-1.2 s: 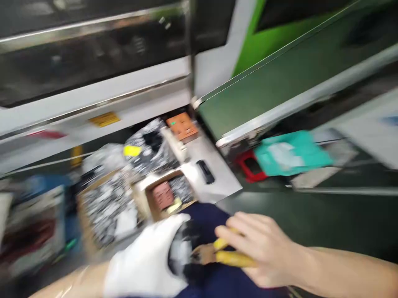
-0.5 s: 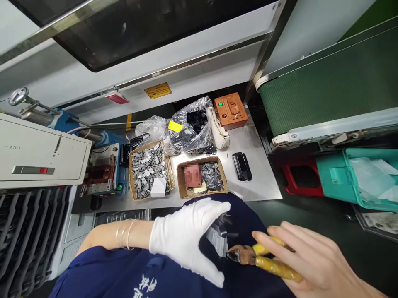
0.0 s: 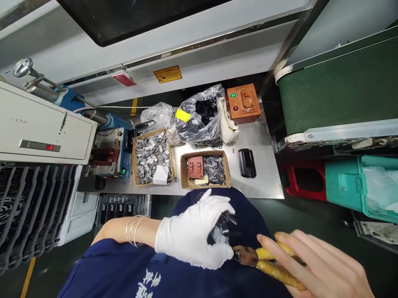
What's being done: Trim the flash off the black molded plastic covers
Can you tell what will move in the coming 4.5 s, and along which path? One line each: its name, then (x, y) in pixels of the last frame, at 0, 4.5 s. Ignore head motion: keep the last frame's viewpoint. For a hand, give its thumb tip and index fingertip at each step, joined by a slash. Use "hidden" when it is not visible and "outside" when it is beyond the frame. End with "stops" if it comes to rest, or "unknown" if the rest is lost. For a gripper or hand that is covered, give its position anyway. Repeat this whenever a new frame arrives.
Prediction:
yellow-handled cutting pliers: (264, 261) (261, 213)
black molded plastic cover: (222, 232) (251, 206)
left hand: (229, 258)/(234, 215) (273, 240)/(255, 216)
right hand: (291, 252)/(262, 242) (257, 220)/(246, 200)

